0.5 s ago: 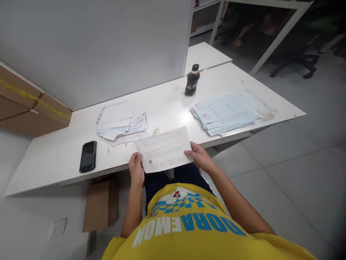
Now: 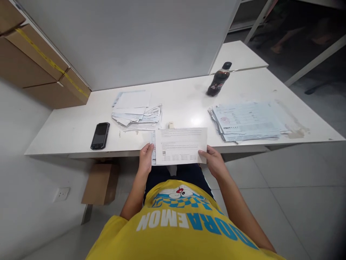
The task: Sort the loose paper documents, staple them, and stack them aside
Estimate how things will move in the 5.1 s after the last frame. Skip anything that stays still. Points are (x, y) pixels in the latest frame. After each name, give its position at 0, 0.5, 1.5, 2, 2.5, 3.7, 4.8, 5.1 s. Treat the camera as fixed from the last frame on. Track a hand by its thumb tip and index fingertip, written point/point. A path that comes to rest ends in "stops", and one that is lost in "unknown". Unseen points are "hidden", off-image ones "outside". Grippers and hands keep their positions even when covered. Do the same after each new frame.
white printed paper set: (180, 146) (174, 149) (175, 150) (179, 155) (188, 155) (195, 152) (192, 150) (190, 148)
left hand: (154, 144)/(155, 145) (154, 148)/(154, 145) (158, 148)/(159, 146) (162, 150)/(163, 151) (168, 151)/(168, 155) (171, 152)/(172, 144) (169, 143)/(173, 136) (167, 141)/(173, 138)
right hand: (199, 150)/(198, 145) (195, 151)/(190, 149) (198, 148)/(195, 152) (199, 154)/(195, 151) (209, 160)/(203, 153) (215, 155)/(211, 149) (212, 153)/(208, 147) (212, 152)/(208, 147)

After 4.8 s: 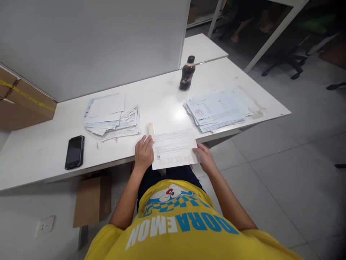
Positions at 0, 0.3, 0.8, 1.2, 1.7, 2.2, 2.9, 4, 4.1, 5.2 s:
white printed paper set: (174, 149) (172, 148) (205, 115) (214, 113) (220, 111) (221, 110) (220, 115) stops
pale blue paper set: hidden hidden hidden hidden hidden hidden (97, 115) (97, 115) (97, 115) (105, 118)
left hand: (151, 148)/(154, 140) (148, 146)/(154, 142) (153, 137)/(150, 126) (152, 137)/(147, 124) (152, 137)/(147, 124) (152, 138)/(147, 125) (153, 142)/(150, 129) (158, 143)/(152, 129) (145, 133)/(139, 122) (121, 125)/(116, 121)
right hand: (193, 149)/(188, 143) (193, 147)/(189, 143) (227, 113)/(224, 105) (195, 120)/(201, 109) (196, 118)/(201, 112) (195, 119)/(200, 112) stops

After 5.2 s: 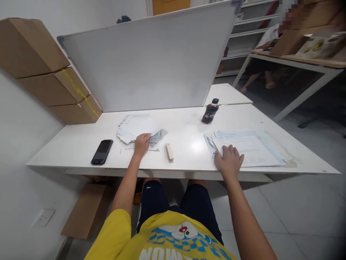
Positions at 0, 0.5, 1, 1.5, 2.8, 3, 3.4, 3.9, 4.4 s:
pale blue paper set: (138, 128) (156, 134) (161, 134) (161, 133) (159, 136) (161, 137) (175, 145) (175, 157) (177, 160)
left hand: (147, 137)/(143, 133) (140, 143)/(139, 136) (144, 145)/(142, 141) (145, 146)/(145, 145) (151, 148)/(147, 149) (152, 149)/(150, 148) (153, 154)/(150, 149) (156, 160)/(152, 157) (154, 163)/(154, 159)
right hand: (216, 152)/(220, 147) (175, 150)/(176, 141) (186, 145)/(188, 147) (184, 147)/(181, 147) (174, 148)/(177, 140) (176, 146)/(180, 138) (191, 151)/(191, 146) (191, 159)/(191, 155) (192, 161)/(192, 158)

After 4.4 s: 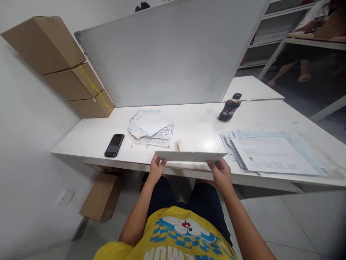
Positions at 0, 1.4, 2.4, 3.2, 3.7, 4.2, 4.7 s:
pale blue paper set: (190, 156) (209, 167) (259, 157) (271, 151) (272, 147) stops
pale blue paper set with gray strip: hidden hidden (153, 120) (152, 125) (199, 139) (195, 142) (214, 135)
small cream stapler: (180, 146) (187, 145) (182, 143) (183, 150) stops
left hand: (166, 158)/(165, 154) (186, 154)/(190, 148) (186, 159)/(190, 149) (161, 136)/(156, 125) (193, 158)/(197, 150) (158, 127)/(154, 124) (166, 143)/(168, 143)
right hand: (207, 159)/(207, 156) (230, 173)/(232, 161) (287, 158)/(289, 144) (241, 157)/(248, 146) (201, 148)/(202, 142) (207, 145)/(209, 144) (221, 142)/(223, 140)

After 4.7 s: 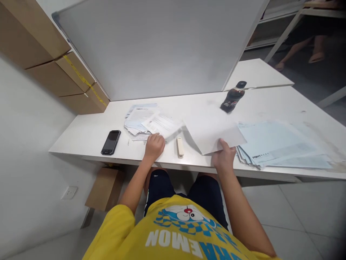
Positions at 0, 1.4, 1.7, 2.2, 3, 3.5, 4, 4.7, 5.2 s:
pale blue paper set with gray strip: (212, 131) (170, 153) (179, 152) (186, 150) (209, 175) (206, 166) (228, 159) (270, 146) (278, 145)
left hand: (163, 140)/(165, 140) (170, 166)/(171, 168) (172, 168)/(174, 168) (165, 151)/(162, 148) (178, 155)/(179, 147) (184, 154)/(189, 144) (184, 154)/(187, 141) (183, 153)/(179, 137) (157, 122)/(154, 115)
right hand: (220, 138)/(223, 135) (193, 166)/(192, 163) (192, 164)/(192, 162) (202, 154)/(205, 150) (230, 179)/(230, 167) (226, 172)/(233, 159) unknown

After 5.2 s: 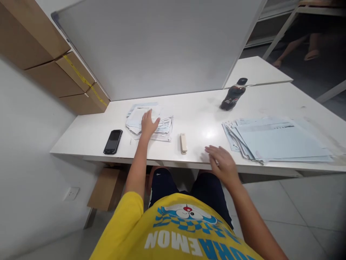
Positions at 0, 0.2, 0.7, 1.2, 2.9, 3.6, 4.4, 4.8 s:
paper set with red stamp: (146, 114) (151, 117) (202, 149) (197, 145) (191, 146) (211, 162) (208, 159) (266, 137)
left hand: (159, 120)/(155, 114) (156, 122)/(154, 116) (191, 156)/(203, 148) (157, 115)/(155, 112) (168, 148)/(157, 139) (188, 150)/(189, 139) (187, 149)/(191, 140) (187, 150)/(188, 136)
right hand: (211, 158)/(204, 152) (198, 172)/(191, 168) (212, 156)/(208, 153) (213, 148)/(212, 142) (212, 148)/(211, 144) (233, 166)/(230, 162) (228, 161)/(224, 157) (296, 137)/(299, 128)

